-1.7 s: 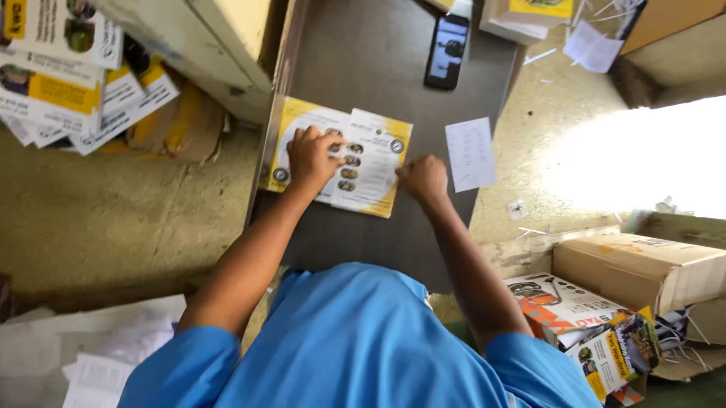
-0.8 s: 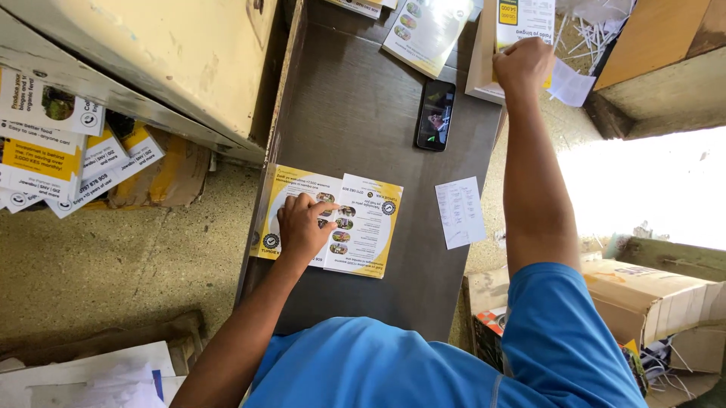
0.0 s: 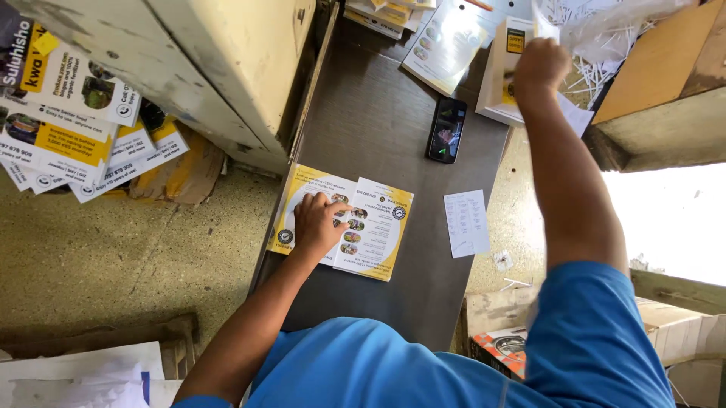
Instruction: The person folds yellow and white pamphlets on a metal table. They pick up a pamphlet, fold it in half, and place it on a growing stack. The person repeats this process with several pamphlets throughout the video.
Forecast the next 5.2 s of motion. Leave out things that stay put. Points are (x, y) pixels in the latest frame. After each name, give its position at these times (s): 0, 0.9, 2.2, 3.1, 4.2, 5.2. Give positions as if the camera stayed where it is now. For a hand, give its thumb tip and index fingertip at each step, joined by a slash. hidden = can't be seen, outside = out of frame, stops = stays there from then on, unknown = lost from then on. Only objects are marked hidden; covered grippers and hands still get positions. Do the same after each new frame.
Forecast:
bundle of yellow and white pamphlets: (374, 229) (373, 235) (369, 234) (342, 327) (349, 343) (377, 316)
yellow and white pamphlet: (540, 51) (376, 228) hidden hidden hidden hidden
left hand: (346, 226)/(349, 208) (345, 217)/(345, 209) (343, 212)/(332, 199) (329, 311)/(322, 304) (332, 320)/(316, 308) (349, 306)/(348, 305)
right hand: (541, 59)/(548, 65) (401, 241)/(405, 236) (394, 236)/(404, 233) (357, 297)/(369, 260) (371, 309)/(384, 303) (402, 280)/(401, 268)

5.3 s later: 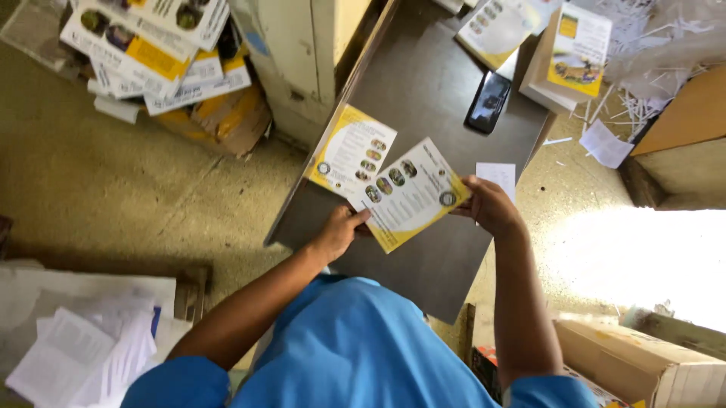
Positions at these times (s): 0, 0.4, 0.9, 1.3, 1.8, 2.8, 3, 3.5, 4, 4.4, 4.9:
bundle of yellow and white pamphlets: (410, 194) (420, 78) (398, 60) (402, 54) (392, 64) stops
bundle of yellow and white pamphlets: hidden hidden hidden hidden hidden (565, 38) (561, 33) (573, 43) (418, 194) (402, 181) (403, 180)
left hand: (378, 209)/(378, 212) (391, 107)/(386, 108) (390, 98)/(381, 109) (387, 67)/(386, 62) (402, 78)/(402, 47) (556, 25)/(543, 33) (587, 15)/(553, 56) (557, 55)/(547, 59) (400, 194)/(395, 190) (373, 160)/(374, 153) (370, 157)/(372, 155)
right hand: (466, 178)/(454, 181) (429, 117)/(439, 107) (415, 93)/(419, 84) (420, 91)/(416, 87) (528, 62)/(566, 64) (559, 62)/(563, 76) (559, 57)/(562, 75) (597, 67)/(614, 67) (431, 212)/(438, 207) (411, 201)/(422, 196) (421, 202)/(426, 195)

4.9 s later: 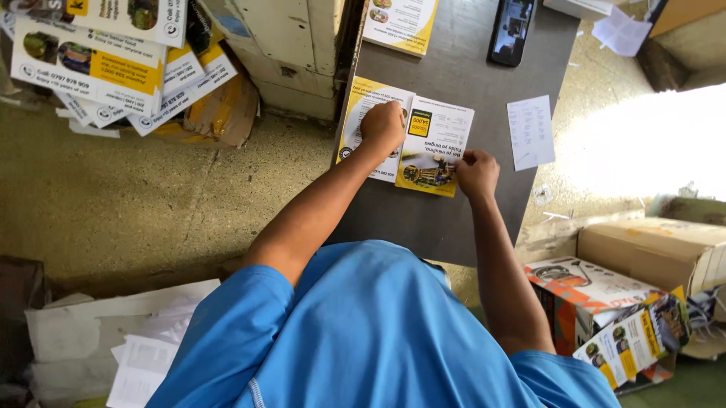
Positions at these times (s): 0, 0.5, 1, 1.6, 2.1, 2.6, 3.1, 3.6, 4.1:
bundle of yellow and white pamphlets: (434, 146) (435, 145) (438, 142) (434, 145) (433, 145) (433, 146) (429, 179) (432, 149) (434, 147)
thin bunch of yellow and white pamphlets: hidden hidden hidden hidden hidden hidden (435, 136) outside outside
left hand: (397, 132)/(399, 130) (399, 117)/(408, 125) (398, 118)/(399, 116) (399, 132)/(394, 111) (399, 141)/(400, 120) (400, 137)/(407, 128) (420, 133)/(405, 140) (443, 163)/(428, 160) (433, 173)/(420, 170)
right hand: (456, 164)/(460, 155) (405, 138)/(427, 139) (417, 136)/(427, 138) (449, 143)/(443, 148) (451, 144)/(446, 149) (451, 144)/(446, 149) (471, 153)/(482, 139) outside (474, 78)/(467, 52)

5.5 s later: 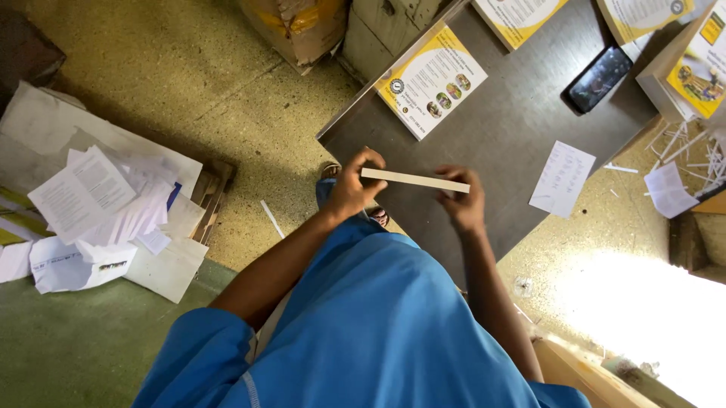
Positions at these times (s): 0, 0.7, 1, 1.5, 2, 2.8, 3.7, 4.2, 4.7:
bundle of yellow and white pamphlets: (415, 180) (487, 83) (527, 32) (517, 3) (501, 14) (491, 25) stops
bundle of yellow and white pamphlets: hidden hidden hidden hidden hidden (700, 59) (685, 82) (504, 182) (487, 190)
left hand: (384, 183)/(381, 168) (468, 89)/(453, 95) (497, 54)/(478, 66) (501, 11)/(472, 40) (497, 111)/(499, 110) (680, 29)/(666, 46) (663, 68)/(663, 70) (480, 166)/(492, 150) (463, 181)/(465, 163)
right hand: (433, 194)/(450, 180) (509, 120)/(514, 117) (538, 64)/(546, 60) (533, 34)/(535, 34) (523, 37)/(521, 41) (668, 68)/(680, 79) outside (513, 210)/(527, 203) (496, 204)/(512, 204)

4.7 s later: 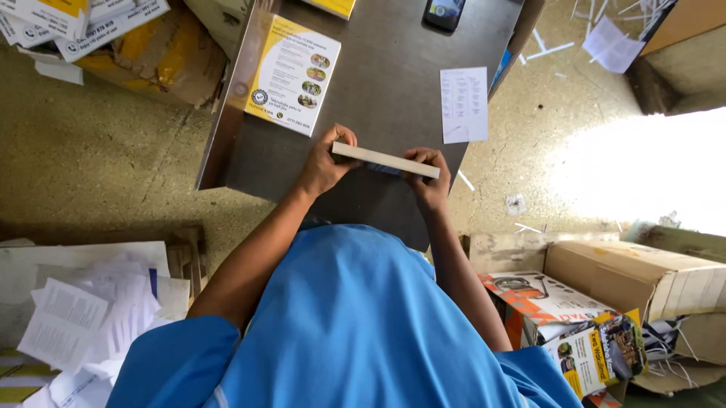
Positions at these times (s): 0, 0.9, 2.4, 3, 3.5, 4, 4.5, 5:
bundle of yellow and white pamphlets: (386, 160) (367, 136) (344, 103) (340, 99) (341, 100) (343, 102) (343, 105) (338, 131)
left hand: (361, 162)/(350, 148) (352, 161)/(348, 167) (314, 78)/(313, 79) (304, 72)/(302, 62) (305, 76)/(304, 63) (307, 73)/(306, 70) (312, 90)/(308, 77) (336, 97)/(330, 100)
right hand: (402, 169)/(416, 161) (400, 119)/(408, 111) (326, 96)/(343, 93) (333, 97)/(343, 95) (356, 104)/(361, 113) (356, 102)/(358, 109) (353, 101)/(355, 109) (354, 96)/(353, 104)

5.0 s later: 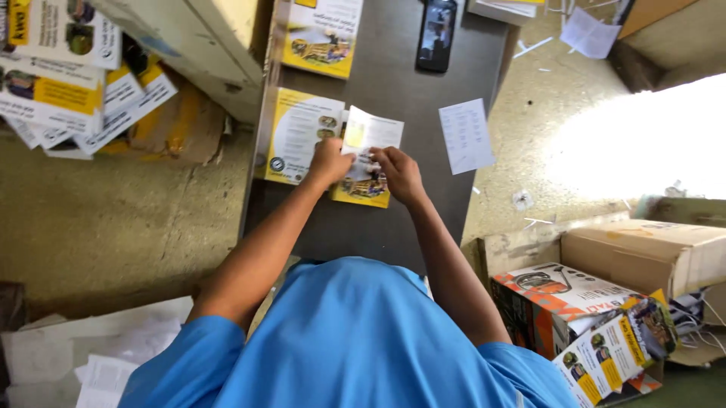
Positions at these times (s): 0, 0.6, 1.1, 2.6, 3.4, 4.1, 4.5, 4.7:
bundle of yellow and white pamphlets: (363, 185) (369, 159) (367, 157) (370, 129) (328, 16) (324, 9) stops
thin bunch of yellow and white pamphlets: (370, 147) outside outside stops
left hand: (355, 153)/(349, 155) (389, 143)/(386, 141) (369, 177)/(370, 167) (354, 161)/(342, 164) (326, 81)/(309, 66) (411, 102)/(413, 78) outside (488, 3)/outside
right hand: (376, 154)/(374, 160) (538, 15)/(538, 18) (469, 29)/(471, 17) (385, 157)/(399, 140) (355, 38)/(366, 33) outside outside outside

